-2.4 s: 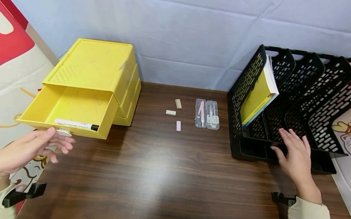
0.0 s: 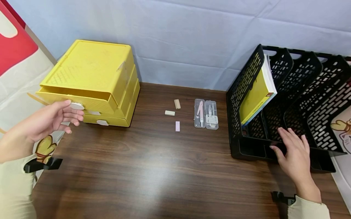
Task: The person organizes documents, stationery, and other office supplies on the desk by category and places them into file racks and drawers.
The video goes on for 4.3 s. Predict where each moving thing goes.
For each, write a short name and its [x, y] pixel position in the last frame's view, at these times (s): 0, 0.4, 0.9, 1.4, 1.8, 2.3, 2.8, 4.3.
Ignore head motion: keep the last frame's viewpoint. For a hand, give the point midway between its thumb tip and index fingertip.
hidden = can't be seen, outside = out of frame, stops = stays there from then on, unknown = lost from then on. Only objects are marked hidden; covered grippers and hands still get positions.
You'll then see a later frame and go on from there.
left hand: [82, 109] [85, 104] [87, 101] [88, 105] [91, 113] [96, 114] [99, 114] [99, 118]

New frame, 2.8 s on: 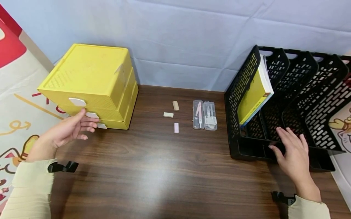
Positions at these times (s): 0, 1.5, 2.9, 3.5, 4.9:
yellow plastic drawer: [89, 114] [88, 116] [83, 125] [81, 130] [81, 130]
left hand: [97, 117] [97, 120] [87, 141] [83, 150] [73, 155]

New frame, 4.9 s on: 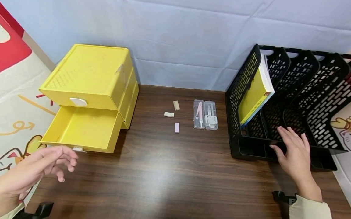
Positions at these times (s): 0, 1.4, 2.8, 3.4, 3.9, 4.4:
pink eraser: [177, 127] [177, 127] [177, 127] [176, 129] [173, 138] [156, 145]
left hand: [74, 155] [175, 130] [183, 127] [181, 130] [178, 138] [163, 146]

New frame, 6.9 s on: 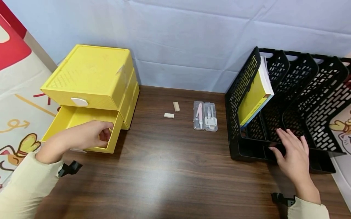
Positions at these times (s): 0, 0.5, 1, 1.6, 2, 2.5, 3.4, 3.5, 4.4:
left hand: [113, 140] [113, 142] [112, 140] [121, 131] [152, 139] [173, 132] [173, 115] [173, 115] [174, 118]

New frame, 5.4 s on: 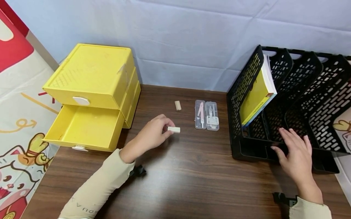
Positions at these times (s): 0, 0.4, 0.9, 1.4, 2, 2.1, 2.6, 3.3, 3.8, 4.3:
white eraser: [174, 130] [166, 137] [143, 139] [118, 136] [91, 130] [91, 131] [98, 138] [102, 144] stops
left hand: [177, 130] [170, 138] [148, 140] [122, 137] [95, 132] [96, 132] [103, 139] [107, 142] [108, 141] [108, 134]

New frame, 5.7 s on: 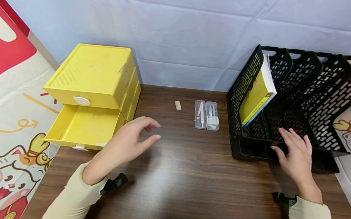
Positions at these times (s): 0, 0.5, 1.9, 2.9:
left hand: [164, 133] [176, 120] [182, 104] [185, 110]

